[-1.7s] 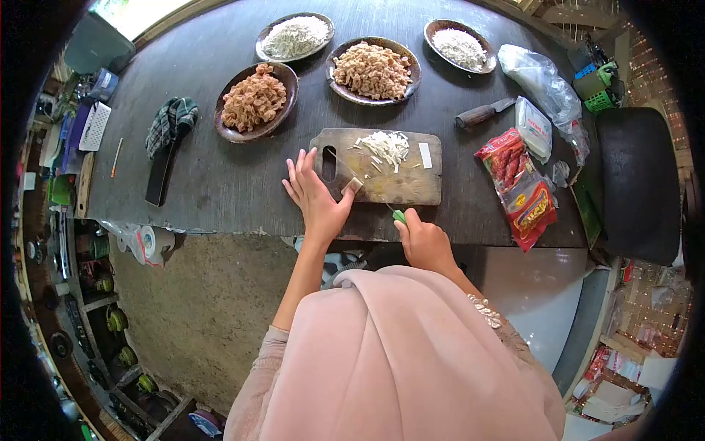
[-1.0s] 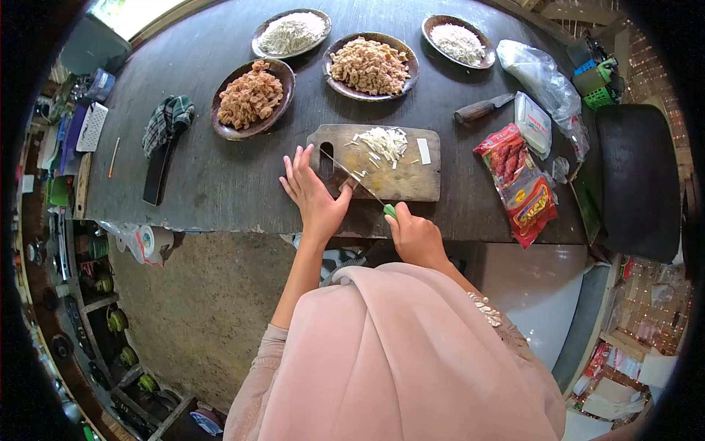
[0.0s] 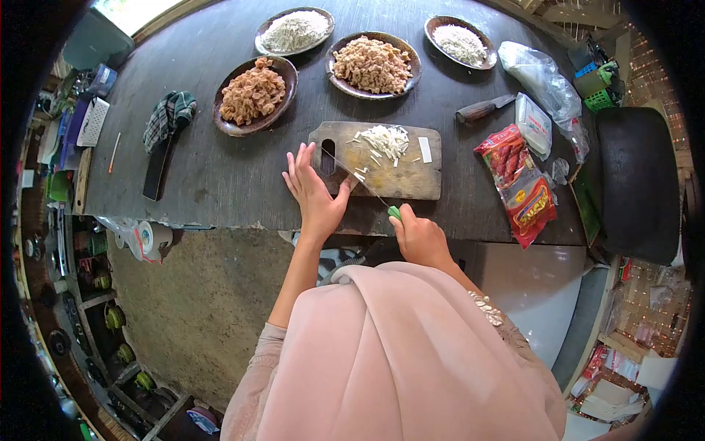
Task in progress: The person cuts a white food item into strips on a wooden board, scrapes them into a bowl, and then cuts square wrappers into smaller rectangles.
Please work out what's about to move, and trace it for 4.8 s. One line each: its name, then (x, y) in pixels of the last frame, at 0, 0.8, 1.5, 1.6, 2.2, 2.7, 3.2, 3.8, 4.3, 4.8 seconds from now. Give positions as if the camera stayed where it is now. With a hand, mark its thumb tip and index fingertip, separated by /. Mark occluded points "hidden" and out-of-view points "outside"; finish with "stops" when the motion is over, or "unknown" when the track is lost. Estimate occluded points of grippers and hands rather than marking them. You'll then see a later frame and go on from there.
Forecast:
green-handled knife: (370, 190) (372, 192) (367, 191) (362, 186) (392, 180) (374, 188) (373, 186) (374, 188) (393, 180) (383, 182)
right hand: (390, 219)/(403, 219) (389, 221)/(403, 220) (387, 219)/(399, 219) (383, 215)/(395, 214) (407, 210)/(416, 212) (400, 215)/(410, 215) (398, 214)/(407, 214) (398, 215)/(408, 214) (408, 216)/(414, 204) (403, 221)/(403, 185)

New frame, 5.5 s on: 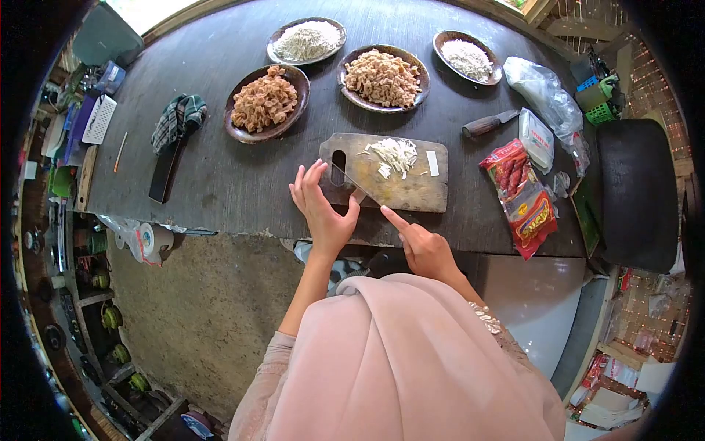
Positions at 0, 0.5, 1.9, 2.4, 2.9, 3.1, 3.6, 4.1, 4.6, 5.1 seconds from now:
green-handled knife: (374, 202) (374, 203) (367, 193) (367, 197) (384, 190) (383, 192) (369, 197) (369, 193) (365, 190) (363, 192)
left hand: (351, 197)/(324, 165) (351, 198)/(319, 162) (352, 197)/(313, 161) (354, 197)/(316, 160) (348, 193)/(344, 184) (346, 189)/(343, 180) (337, 218)/(356, 195) (333, 219)/(353, 193) unknown
right hand: (402, 238)/(387, 208) (405, 239)/(385, 208) (402, 235)/(379, 202) (396, 236)/(380, 203) (390, 226)/(396, 192) (378, 232)/(388, 210) (359, 240)/(380, 211) (357, 241)/(371, 203) (358, 241)/(368, 199) (353, 243)/(363, 199)

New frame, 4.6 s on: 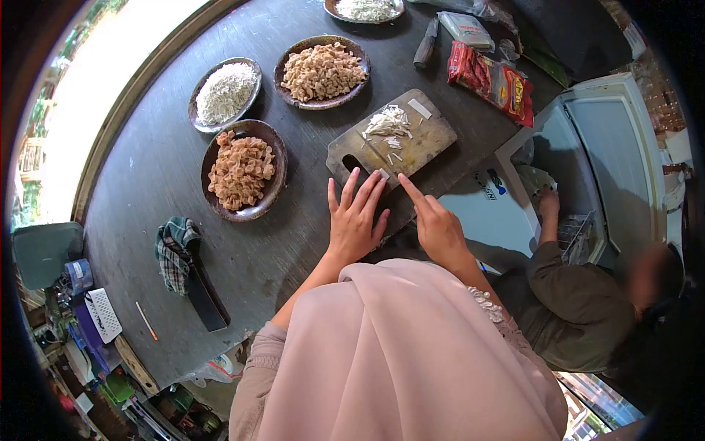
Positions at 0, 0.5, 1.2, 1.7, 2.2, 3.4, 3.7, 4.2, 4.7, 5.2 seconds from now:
right hand: (419, 213)/(404, 175) (415, 218)/(400, 179) (413, 216)/(400, 177) (410, 221)/(393, 183) (413, 220)/(398, 181) (408, 217)/(392, 180) (408, 220)/(394, 181) (406, 215)/(392, 178) stops

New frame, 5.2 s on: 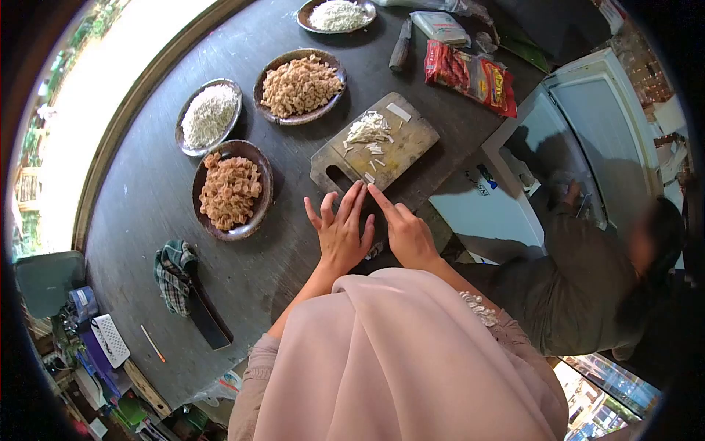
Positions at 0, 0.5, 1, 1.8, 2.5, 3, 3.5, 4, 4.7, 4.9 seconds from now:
green-handled knife: (366, 182) (369, 186) (372, 188) (365, 182) (371, 187) (366, 182) (383, 162) (410, 141) (441, 103) (443, 99)
left hand: (369, 219)/(366, 187) (367, 219)/(364, 187) (369, 220)/(361, 185) (370, 224)/(361, 186) (375, 224)/(359, 187) (382, 227)/(361, 187) (384, 218)/(363, 186) (387, 169)/(382, 160) (399, 114)/(387, 98) (395, 114)/(383, 105)
right hand: (391, 221)/(372, 186) (397, 227)/(378, 191) (401, 228)/(381, 193) (393, 220)/(373, 185) (398, 227)/(380, 191) (390, 225)/(375, 186) (408, 195)/(393, 159) (436, 163)/(420, 126) (460, 128)/(447, 91) (461, 122)/(448, 85)

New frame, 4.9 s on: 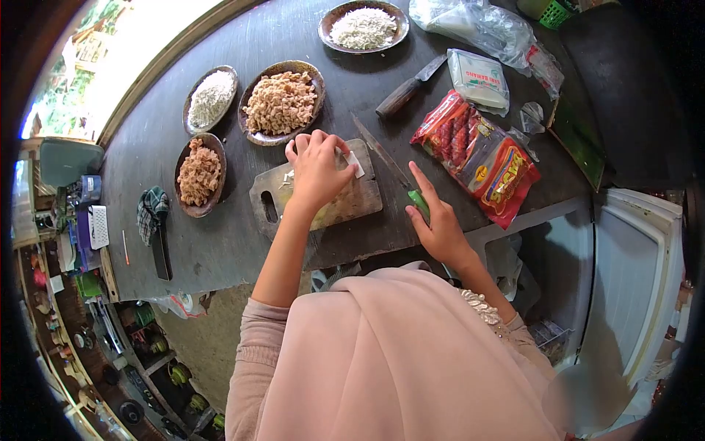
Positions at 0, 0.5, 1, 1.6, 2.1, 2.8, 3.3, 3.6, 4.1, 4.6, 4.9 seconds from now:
green-handled knife: (400, 176) (401, 174) (381, 181) (392, 193) (383, 196) (385, 191) (378, 183) (377, 197) (374, 194) (371, 194) (369, 190)
long white food strip: (355, 164) (344, 166) (346, 204) (356, 200) (356, 201) (357, 194) stops
left hand: (351, 168)/(341, 154) (345, 169)/(340, 158) (340, 209)/(332, 213) (350, 201)/(341, 199) (359, 205)/(354, 195) (353, 207)/(353, 198) stops
right hand: (410, 210)/(416, 162) (412, 207)/(415, 161) (409, 208)/(397, 168) (418, 224)/(405, 187) (412, 232)/(392, 197) (413, 225)/(393, 193) (405, 214)/(383, 183) (405, 228)/(384, 198) (408, 227)/(382, 197) (404, 226)/(378, 199) (404, 223)/(376, 194)

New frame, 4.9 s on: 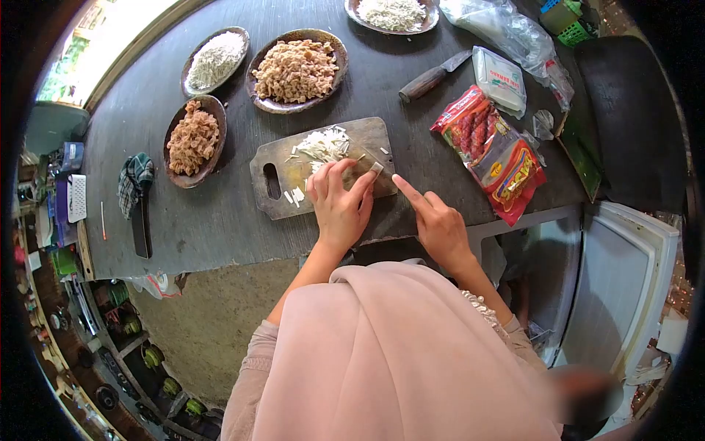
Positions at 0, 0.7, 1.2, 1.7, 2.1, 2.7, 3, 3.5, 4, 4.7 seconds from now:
green-handled knife: (388, 172) (381, 171) (374, 169) (373, 168) (375, 170) (372, 165) (374, 175) stops
right hand: (419, 211)/(397, 177) (416, 208)/(389, 175) (412, 207)/(384, 176) (409, 205)/(382, 173) (412, 209)/(384, 176) (408, 203)/(383, 172) (409, 212)/(386, 182) stops

